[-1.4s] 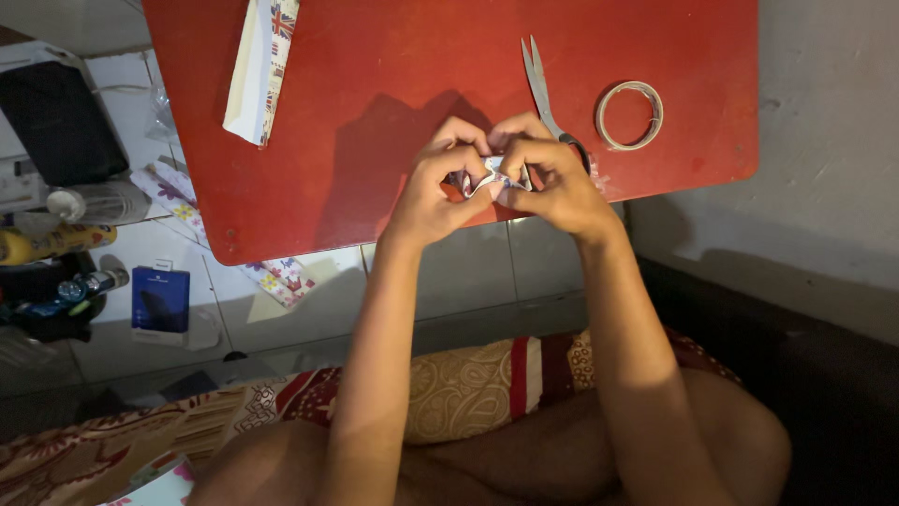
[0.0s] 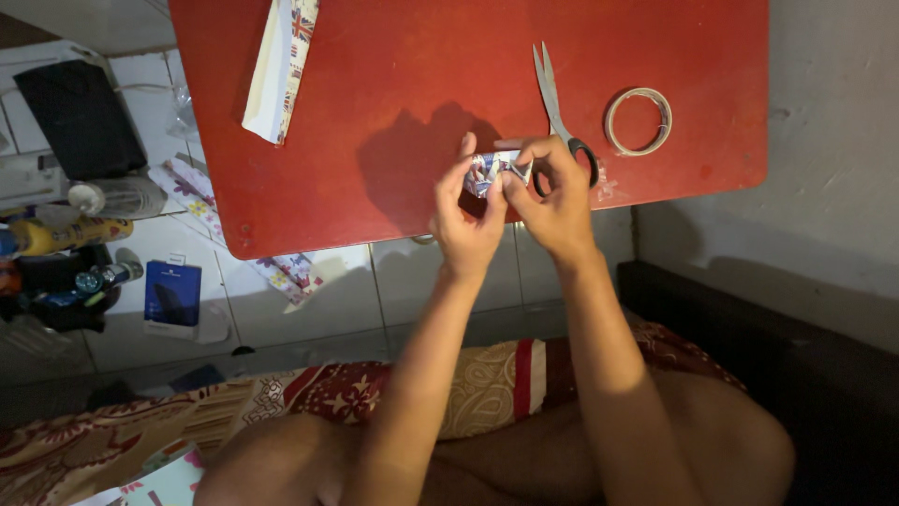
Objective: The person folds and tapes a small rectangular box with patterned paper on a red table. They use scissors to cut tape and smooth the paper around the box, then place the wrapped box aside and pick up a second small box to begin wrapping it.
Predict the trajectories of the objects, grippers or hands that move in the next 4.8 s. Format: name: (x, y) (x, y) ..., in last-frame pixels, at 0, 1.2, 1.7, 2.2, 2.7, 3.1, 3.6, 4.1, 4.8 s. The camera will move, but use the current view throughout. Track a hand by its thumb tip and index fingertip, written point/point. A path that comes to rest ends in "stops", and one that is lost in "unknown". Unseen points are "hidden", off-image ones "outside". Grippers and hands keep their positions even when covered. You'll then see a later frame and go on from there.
left hand: (497, 178)/(467, 160) (484, 182)/(470, 155) (492, 181)/(484, 155) (492, 181)/(485, 171) (491, 183)/(489, 168) (495, 185)/(496, 168) (495, 184)/(492, 172) (491, 182)/(495, 161) (505, 187)/(498, 175)
right hand: (505, 179)/(521, 162) (497, 169)/(522, 142) (507, 172)/(540, 146) (503, 163)/(522, 170) (501, 159)/(518, 168) (511, 172)/(527, 165) (518, 166)/(511, 165) (520, 167)/(510, 163) (526, 172)/(528, 170)

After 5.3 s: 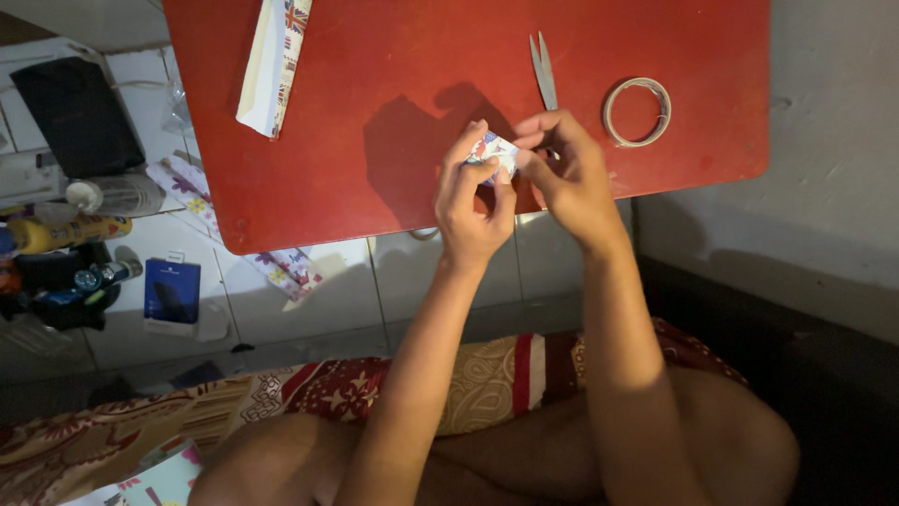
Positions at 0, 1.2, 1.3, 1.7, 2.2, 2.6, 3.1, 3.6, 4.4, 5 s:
small box wrapped in Union Jack patterned paper: (492, 159) (488, 188) (491, 189) (494, 189) (500, 193) (497, 179) (497, 176) (487, 172) (477, 174) (471, 175)
left hand: (498, 172)/(492, 164) (497, 178)/(488, 157) (497, 178)/(490, 156) (503, 180)/(479, 123) (509, 189)/(493, 157) (513, 200)/(496, 169) (516, 203)/(502, 166) (506, 197)/(490, 173) (478, 204)/(463, 181) (470, 165)/(462, 144)
right hand: (518, 156)/(523, 131) (508, 179)/(504, 160) (508, 176)/(504, 163) (514, 176)/(515, 149) (511, 187)/(514, 162) (517, 202)/(524, 176) (514, 193)/(521, 188) (506, 186)/(513, 179) (477, 193)/(477, 141) (476, 177)/(471, 145)

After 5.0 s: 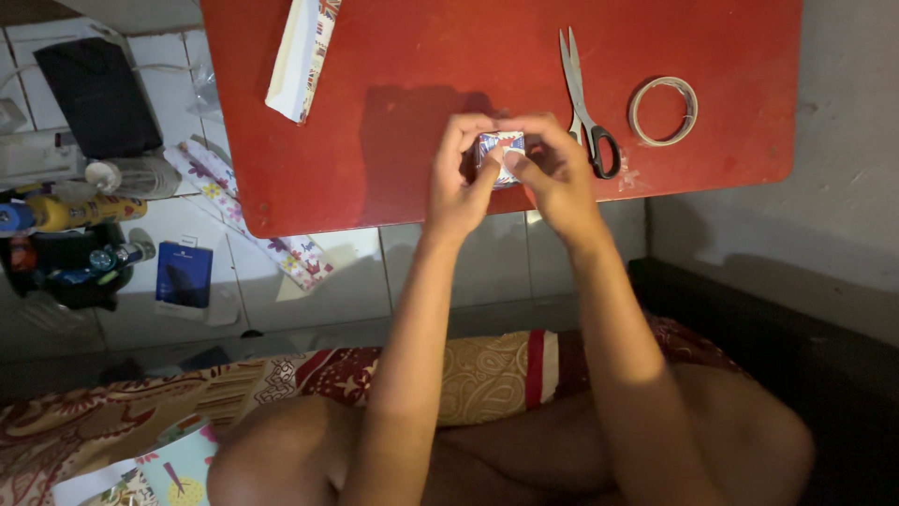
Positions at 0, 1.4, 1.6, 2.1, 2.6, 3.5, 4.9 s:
small box wrapped in Union Jack patterned paper: (500, 157) (499, 175) (502, 187) (494, 199) (484, 199) (466, 196) (501, 156)
left hand: (499, 148)/(492, 127) (505, 178)/(501, 145) (514, 174)/(503, 132) (515, 154)/(515, 144) (501, 151)/(496, 154) (455, 132)/(479, 153) (484, 181)/(480, 134)
right hand: (506, 159)/(502, 128) (521, 157)/(516, 146) (523, 147)/(516, 140) (524, 127)/(526, 124) (535, 156)/(509, 148) (482, 205)/(481, 152) (495, 185)/(504, 150)

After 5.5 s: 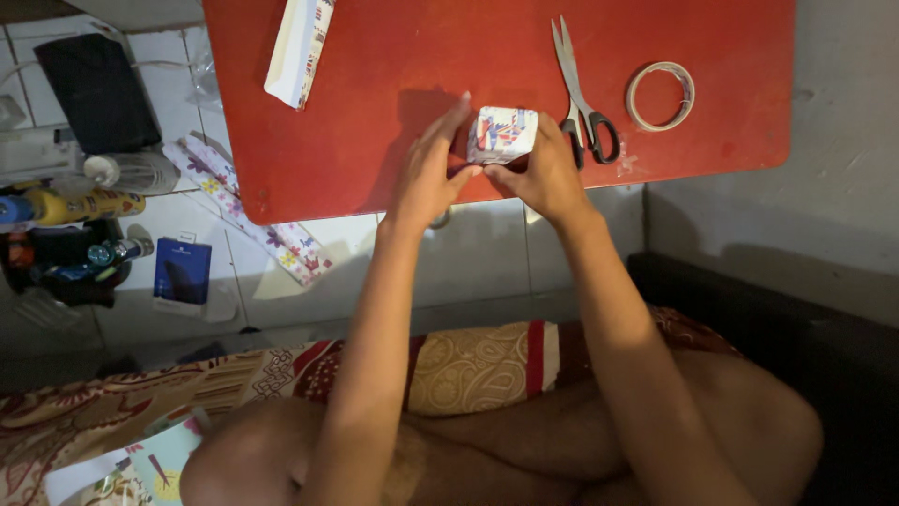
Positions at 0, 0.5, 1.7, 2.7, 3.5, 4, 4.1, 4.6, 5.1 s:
small box wrapped in Union Jack patterned paper: (501, 136) (503, 139) (502, 129) (478, 127) stops
cream masking tape roll: (437, 218) (437, 218) (437, 218) (437, 218) (466, 226) (481, 231) (483, 235) (483, 188) (465, 163)
left hand: (480, 171)/(464, 93) (475, 175)/(459, 102) (479, 162)/(455, 98) (466, 219)/(466, 218) (462, 212)/(453, 183) (490, 235)/(489, 222) (494, 251)/(495, 236) (473, 210)/(485, 166) (480, 171)/(477, 141)
right hand: (489, 171)/(507, 124) (484, 180)/(500, 127) (539, 117)/(568, 94) (487, 184)/(494, 180) (486, 162)/(501, 158) (479, 165)/(493, 160) (478, 174)/(489, 171) (516, 176)/(509, 131) (504, 154)/(509, 104)

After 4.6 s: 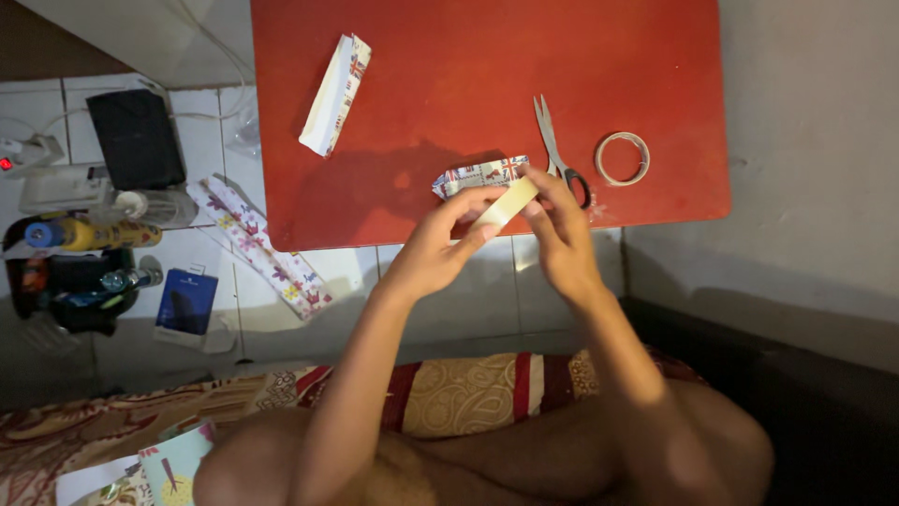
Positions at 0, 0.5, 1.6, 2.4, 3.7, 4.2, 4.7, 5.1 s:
cream masking tape roll: (504, 208) (492, 188) (490, 185) (491, 189) (492, 194) (498, 181) (493, 182) (503, 175)
left hand: (493, 229)/(502, 195) (500, 198)/(497, 176) (498, 193)/(495, 205) (497, 202)/(488, 206) (478, 218)/(493, 221) (487, 191)/(496, 213) (496, 193)/(493, 206) (501, 199)/(505, 201)
right hand: (527, 204)/(521, 170) (517, 187)/(522, 149) (515, 187)/(513, 149) (518, 183)/(515, 144) (502, 190)/(510, 162) (526, 177)/(533, 164) (524, 175)/(528, 161) (537, 170)/(542, 155)

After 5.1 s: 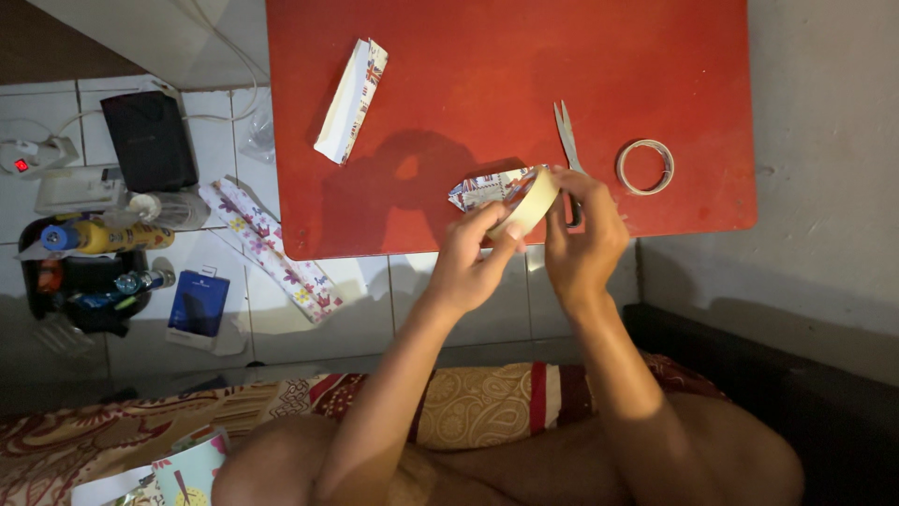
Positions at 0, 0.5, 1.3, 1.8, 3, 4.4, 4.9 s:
left hand: (518, 225)/(521, 226) (511, 239)/(498, 251) (517, 240)/(523, 227) (510, 232)/(525, 210) (514, 229)/(511, 238) (517, 245)/(531, 237) (509, 244)/(527, 241)
right hand: (555, 193)/(562, 179) (536, 200)/(540, 177) (552, 191)/(561, 169) (535, 199)/(546, 180) (538, 195)/(544, 181) (552, 193)/(555, 165) (556, 194)/(561, 166)

